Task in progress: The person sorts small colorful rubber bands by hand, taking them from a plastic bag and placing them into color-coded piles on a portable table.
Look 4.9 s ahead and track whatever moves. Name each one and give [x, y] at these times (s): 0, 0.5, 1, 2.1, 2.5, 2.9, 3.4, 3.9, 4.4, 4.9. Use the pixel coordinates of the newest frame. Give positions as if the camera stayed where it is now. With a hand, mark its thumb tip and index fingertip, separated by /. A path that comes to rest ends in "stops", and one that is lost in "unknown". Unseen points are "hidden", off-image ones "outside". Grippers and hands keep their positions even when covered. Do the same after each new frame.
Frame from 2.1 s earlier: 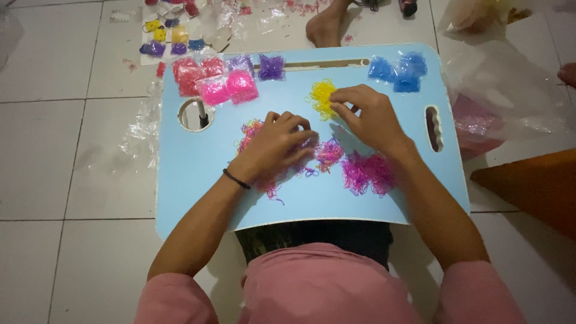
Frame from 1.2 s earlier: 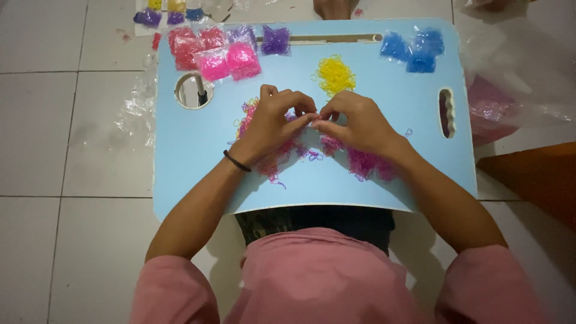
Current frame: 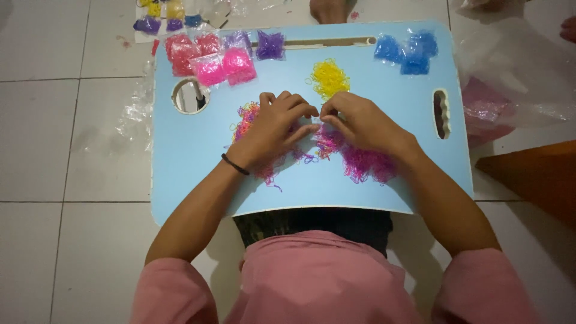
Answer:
small yellow rubber band: [319, 118] [315, 116] [340, 78] hidden hidden hidden hidden hidden hidden hidden
small yellow rubber band: hidden hidden hidden [309, 119] [322, 97] hidden hidden hidden hidden hidden
left hand: [314, 125]/[318, 119] [313, 116]/[312, 117] [300, 106]/[298, 106] [308, 115]/[308, 122] [301, 123]/[304, 122] [295, 120]/[296, 117] [300, 127]/[301, 123] [296, 122]/[301, 122] [290, 115]/[299, 108] [291, 111]/[311, 107]
right hand: [328, 118]/[326, 117] [316, 123]/[320, 117] [340, 88]/[341, 78] [309, 120]/[308, 111] [325, 98]/[326, 95] [309, 130]/[311, 126] [320, 114]/[322, 113] [325, 106]/[325, 101] [319, 110]/[316, 108] [324, 108]/[318, 105]

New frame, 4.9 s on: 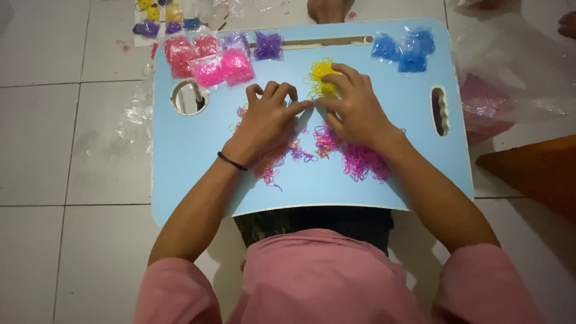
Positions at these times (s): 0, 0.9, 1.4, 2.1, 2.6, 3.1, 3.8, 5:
left hand: [292, 109]/[311, 105] [288, 120]/[302, 114] [284, 108]/[297, 112] [294, 123]/[307, 104] [282, 111]/[294, 103] [278, 116]/[291, 102] [276, 136]/[294, 127] [287, 128]/[295, 125]
right hand: [324, 106]/[318, 103] [327, 120]/[310, 114] [320, 129]/[303, 126] [335, 104]/[324, 94] [323, 105]/[311, 103] [325, 109]/[312, 103] [317, 135]/[310, 133] [313, 135]/[301, 133]

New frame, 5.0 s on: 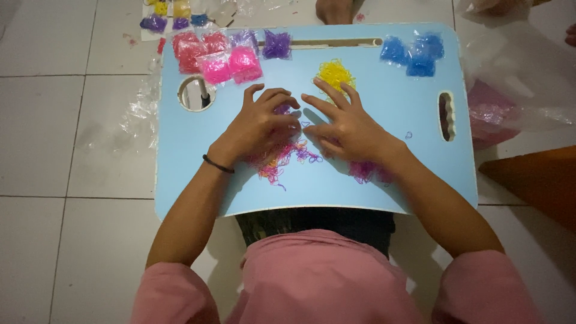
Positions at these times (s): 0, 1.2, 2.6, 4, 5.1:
left hand: [290, 129]/[298, 127] [287, 130]/[298, 125] [288, 130]/[294, 123] [287, 147]/[285, 143] [304, 123]/[306, 123]
right hand: [316, 137]/[304, 135] [321, 132]/[315, 128] [329, 124]/[322, 119] [300, 148]/[299, 144] [314, 122]/[311, 119]

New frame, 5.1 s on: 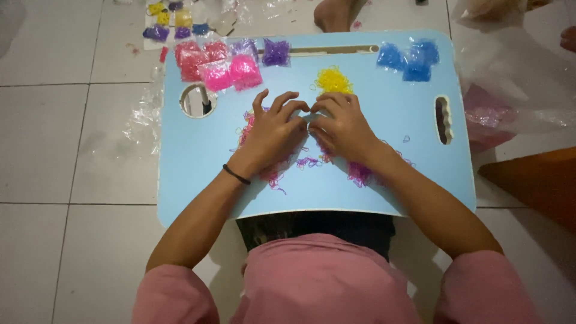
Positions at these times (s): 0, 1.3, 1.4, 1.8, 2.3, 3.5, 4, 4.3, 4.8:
small yellow rubber band: [309, 123] [313, 120] [319, 115] hidden hidden hidden hidden hidden hidden
left hand: [303, 127]/[305, 127] [305, 125]/[305, 127] [301, 123]/[298, 124] [302, 131]/[293, 132] [298, 138]/[310, 130] [298, 120]/[297, 119] [323, 102]/[321, 94] [287, 76]/[280, 75] [284, 101]/[286, 95]
right hand: [312, 126]/[310, 123] [314, 119]/[316, 118] [319, 115]/[323, 113] [318, 126]/[312, 120] [323, 124]/[320, 119] [332, 128]/[333, 124] [345, 114]/[343, 114] [336, 120]/[329, 116] [356, 106]/[342, 103]

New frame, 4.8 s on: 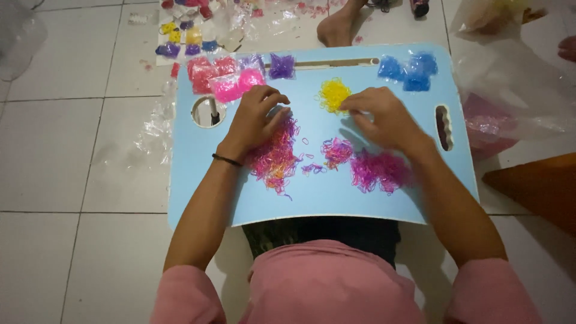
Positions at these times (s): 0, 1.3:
left hand: [285, 109]/[287, 103] [306, 135]/[311, 127]
right hand: [355, 112]/[341, 109] [348, 165]/[344, 155]

